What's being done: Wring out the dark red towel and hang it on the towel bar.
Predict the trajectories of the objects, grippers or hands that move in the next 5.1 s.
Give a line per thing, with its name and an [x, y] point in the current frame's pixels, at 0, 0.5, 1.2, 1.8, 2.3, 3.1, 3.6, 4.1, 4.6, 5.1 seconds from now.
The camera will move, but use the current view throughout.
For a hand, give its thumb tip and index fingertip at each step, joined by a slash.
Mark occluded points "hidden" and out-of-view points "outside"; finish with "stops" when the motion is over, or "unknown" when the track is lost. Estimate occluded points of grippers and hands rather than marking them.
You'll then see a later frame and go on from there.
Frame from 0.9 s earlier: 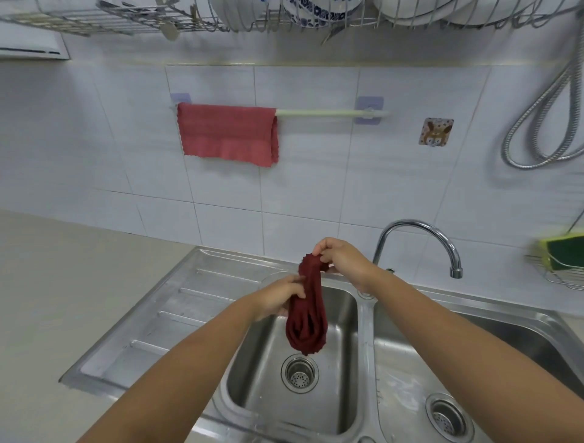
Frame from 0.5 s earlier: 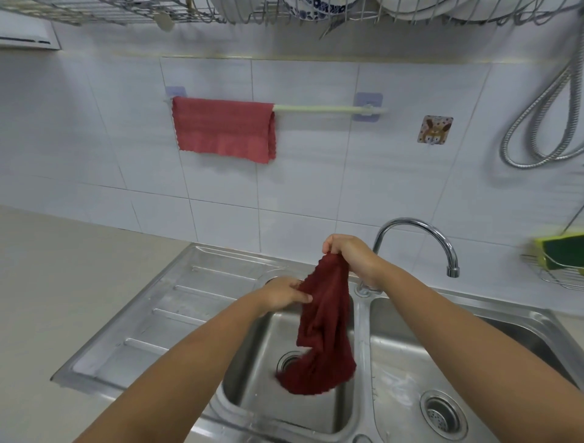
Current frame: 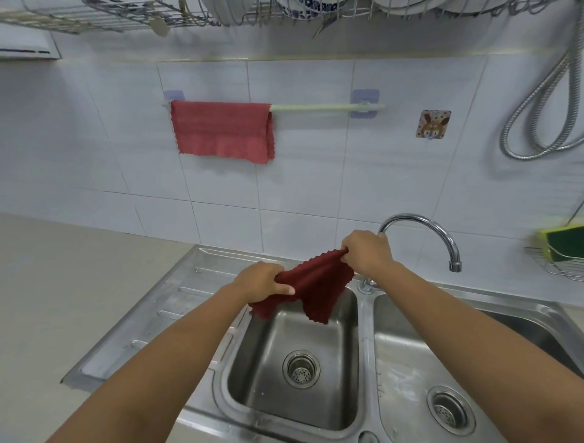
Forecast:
dark red towel: [314, 283] [278, 311] [234, 248] [179, 144] [203, 259] [234, 230] [292, 164] [309, 137] [312, 143] [308, 147]
left hand: [294, 290]/[280, 285] [231, 260]/[244, 260] [158, 231]/[162, 240] [117, 172]/[134, 158] [141, 213]/[158, 208] [185, 169]/[177, 169] [237, 101]/[238, 106] [273, 92]/[275, 75] [280, 92]/[279, 101] [289, 95]/[283, 103]
right hand: [349, 251]/[347, 254] [327, 290]/[330, 283] [280, 222]/[270, 229] [248, 167]/[233, 150] [270, 208]/[258, 202] [303, 187]/[311, 182] [357, 104]/[359, 99] [347, 97]/[350, 100] [346, 97]/[349, 93] [339, 98]/[347, 117]

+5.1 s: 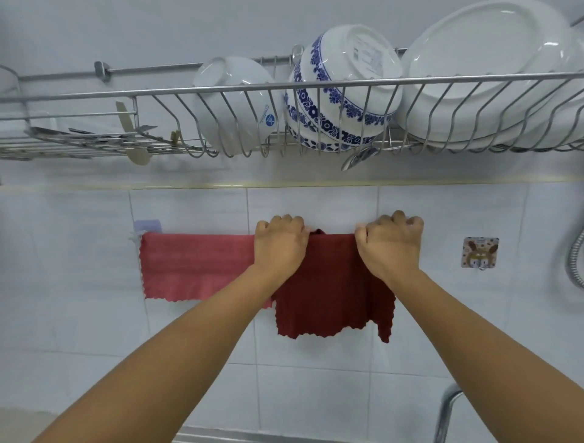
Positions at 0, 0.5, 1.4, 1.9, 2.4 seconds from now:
dark red towel: [332, 285] [336, 278] [328, 275] [331, 272] [332, 272]
left hand: [303, 223]/[293, 230] [268, 232]/[278, 220] [270, 230]/[276, 225] [273, 224]/[278, 225] [282, 236]/[288, 235]
right hand: [368, 225]/[376, 244] [396, 223]/[386, 216] [394, 223]/[396, 228] [391, 230]/[395, 238] [379, 232]/[388, 239]

